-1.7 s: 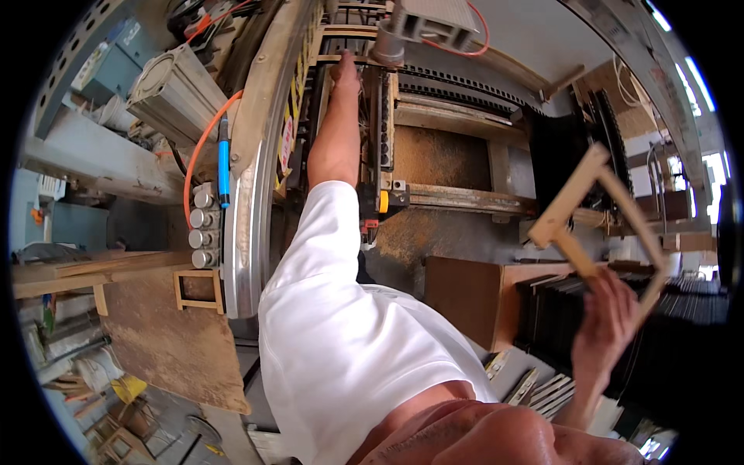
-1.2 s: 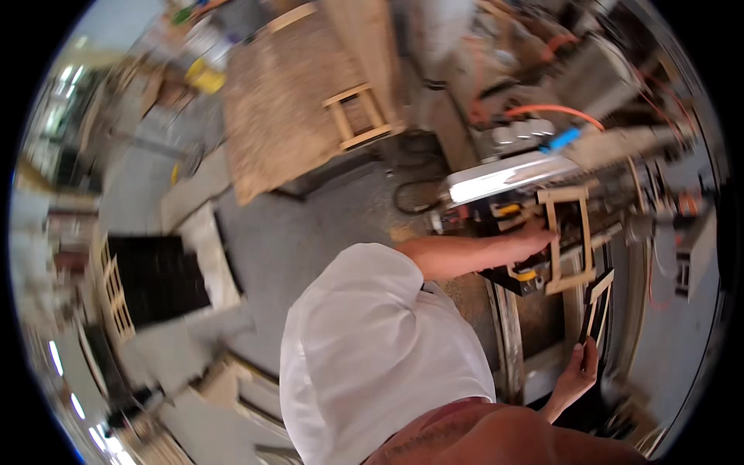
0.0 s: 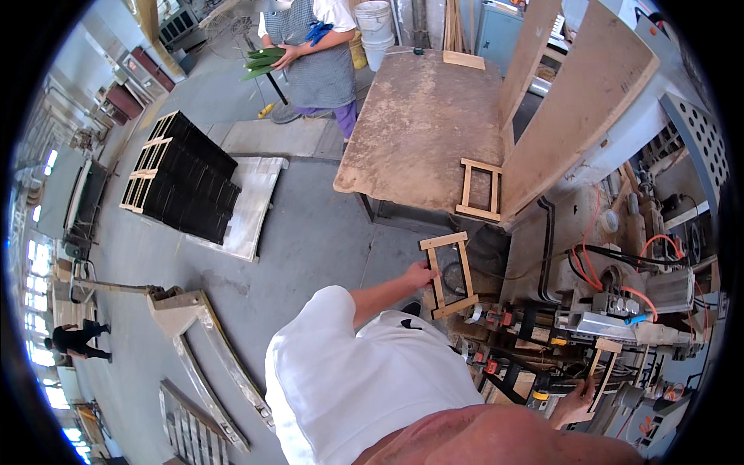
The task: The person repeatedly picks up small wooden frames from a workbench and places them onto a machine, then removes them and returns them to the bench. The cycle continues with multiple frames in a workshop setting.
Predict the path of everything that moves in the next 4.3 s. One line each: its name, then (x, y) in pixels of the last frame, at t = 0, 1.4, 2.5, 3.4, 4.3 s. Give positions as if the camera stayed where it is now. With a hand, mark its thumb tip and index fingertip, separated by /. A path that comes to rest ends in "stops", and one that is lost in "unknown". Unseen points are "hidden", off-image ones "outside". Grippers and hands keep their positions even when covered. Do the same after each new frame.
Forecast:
small wooden frame: (449, 276) (432, 252) (417, 269) (428, 259) (468, 200)
small wooden frame: (601, 374) (605, 343) (631, 331) (635, 349) hidden
left hand: (439, 273)/(438, 272) (418, 246)/(418, 247) (406, 267)/(403, 262) (411, 258)/(409, 255) (451, 197)/(445, 195)
right hand: (584, 382)/(592, 377) (593, 345)/(598, 340) (621, 335)/(629, 318) (627, 352)/(637, 341) (451, 392)/(455, 388)

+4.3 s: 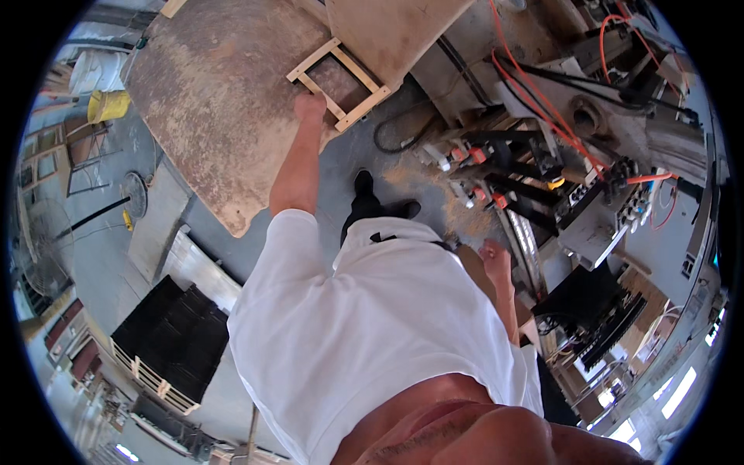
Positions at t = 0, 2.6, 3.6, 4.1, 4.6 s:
small wooden frame: (337, 84) (357, 75) stops
small wooden frame: hidden (622, 108) (535, 189) (432, 173) (395, 185)
small wooden frame: hidden hidden (594, 124) (607, 89) (605, 85)
left hand: (318, 92)/(311, 95) (597, 94)/(587, 94) (481, 185)/(480, 174) (402, 183)/(399, 174) (372, 189)/(372, 187)
right hand: (486, 248)/(486, 242) (578, 459)/(591, 456) (570, 124)/(572, 112) (585, 98)/(583, 86) (587, 86)/(586, 78)

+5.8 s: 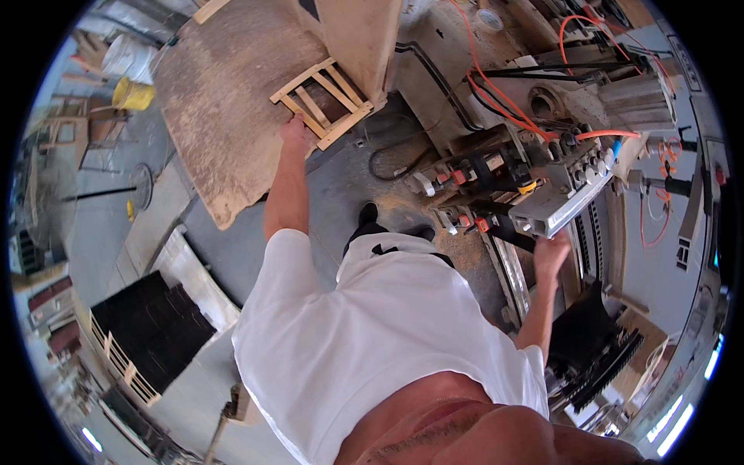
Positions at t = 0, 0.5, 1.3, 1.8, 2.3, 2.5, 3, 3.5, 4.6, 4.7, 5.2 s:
small wooden frame: (321, 102) (321, 91) (360, 90) stops
small wooden frame: hidden hidden (618, 132) (618, 132) (618, 132) (600, 108) (588, 149) (520, 217) (388, 222) (384, 223) (370, 212)
small wooden frame: hidden hidden hidden hidden (603, 459) (617, 380) (628, 250) (591, 140) (601, 112) (600, 116) (610, 126)
left hand: (300, 112)/(303, 113) (313, 108)/(306, 106) (351, 95)/(344, 81) (458, 211)/(460, 206) (568, 130)/(563, 125) (571, 95)/(565, 96) (551, 135)/(551, 132) (431, 210)/(433, 197) (349, 221)/(347, 216) (347, 223)/(344, 219) (334, 211)/(328, 205)
right hand: (546, 224)/(549, 219) (482, 285)/(484, 280) (565, 338)/(578, 335) unknown

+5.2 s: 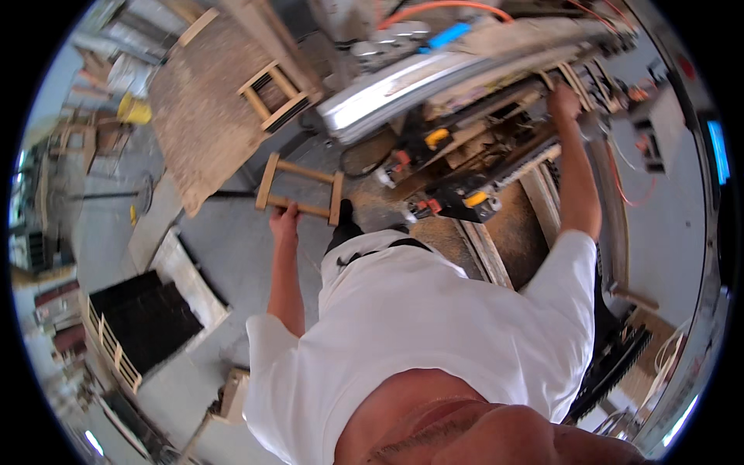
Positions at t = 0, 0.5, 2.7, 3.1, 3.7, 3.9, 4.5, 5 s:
small wooden frame: (300, 189) (269, 99) (289, 67) stops
small wooden frame: (565, 84) hidden (569, 68) (569, 68) (531, 84) (495, 108) (381, 172) (343, 190)
small wooden frame: hidden hidden hidden (638, 432) (567, 208) (545, 141) (532, 87) (549, 73)
left hand: (294, 203)/(290, 199) (252, 119)/(253, 118) (430, 159)/(432, 155) (536, 94)/(534, 96) (514, 87)/(516, 90) (460, 125)/(464, 123) (339, 193)/(341, 183) (322, 207)/(319, 202)
right hand: (553, 92)/(557, 85) (425, 204)/(431, 190) unknown

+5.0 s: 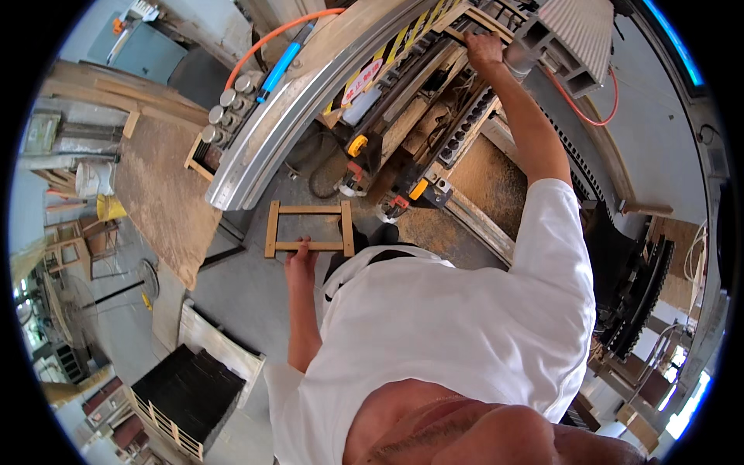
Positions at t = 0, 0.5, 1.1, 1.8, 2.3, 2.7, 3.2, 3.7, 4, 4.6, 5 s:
small wooden frame: (309, 229) (299, 238) (236, 221) (216, 165) (199, 157) (224, 149) (207, 155) stops
small wooden frame: (474, 28) (478, 33) (494, 47) hidden hidden (493, 29) (493, 29) (493, 29) (478, 24) (420, 118) (359, 191)
small wooden frame: hidden hidden hidden hidden hidden hidden hidden hidden (578, 289) (484, 102) (456, 60)
left hand: (304, 244)/(301, 239) (297, 246)/(296, 245) (236, 223)/(237, 220) (232, 164)/(231, 166) (253, 173)/(248, 164) (251, 147)/(241, 135) (368, 198)/(371, 189) (450, 73)/(448, 68) (468, 31)/(460, 36) (403, 136)/(408, 131) (332, 217)/(337, 206)
right hand: (470, 44)/(464, 37) (476, 45)/(471, 39) (477, 48)/(476, 42) (419, 254)/(421, 247) (404, 257)/(407, 249) (496, 279)/(509, 267) unknown

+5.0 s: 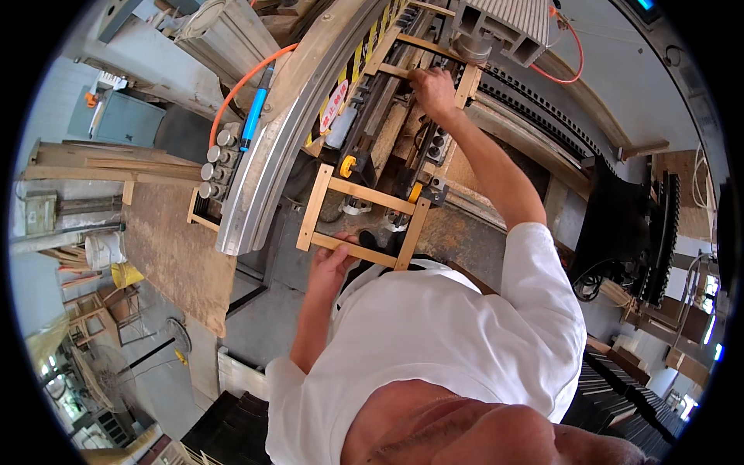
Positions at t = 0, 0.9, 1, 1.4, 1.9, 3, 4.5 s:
small wooden frame: (363, 217) (351, 259) (339, 261) (309, 279) (266, 294) (197, 223) (210, 206)
small wooden frame: (423, 63) (428, 29) (436, 28) (443, 27) (463, 25) hidden (437, 15)
left hand: (344, 245)/(346, 233) (338, 284)/(340, 275) (328, 288)/(328, 278) (308, 294)/(307, 288) (271, 289)/(272, 286) (258, 213)/(246, 204) (402, 115)/(405, 114)
right hand: (416, 84)/(413, 78) (435, 57)/(432, 48) (439, 51)/(437, 45) (441, 41)/(438, 38) (458, 33)/(455, 28) (443, 255)/(443, 252) (646, 446)/(658, 436)

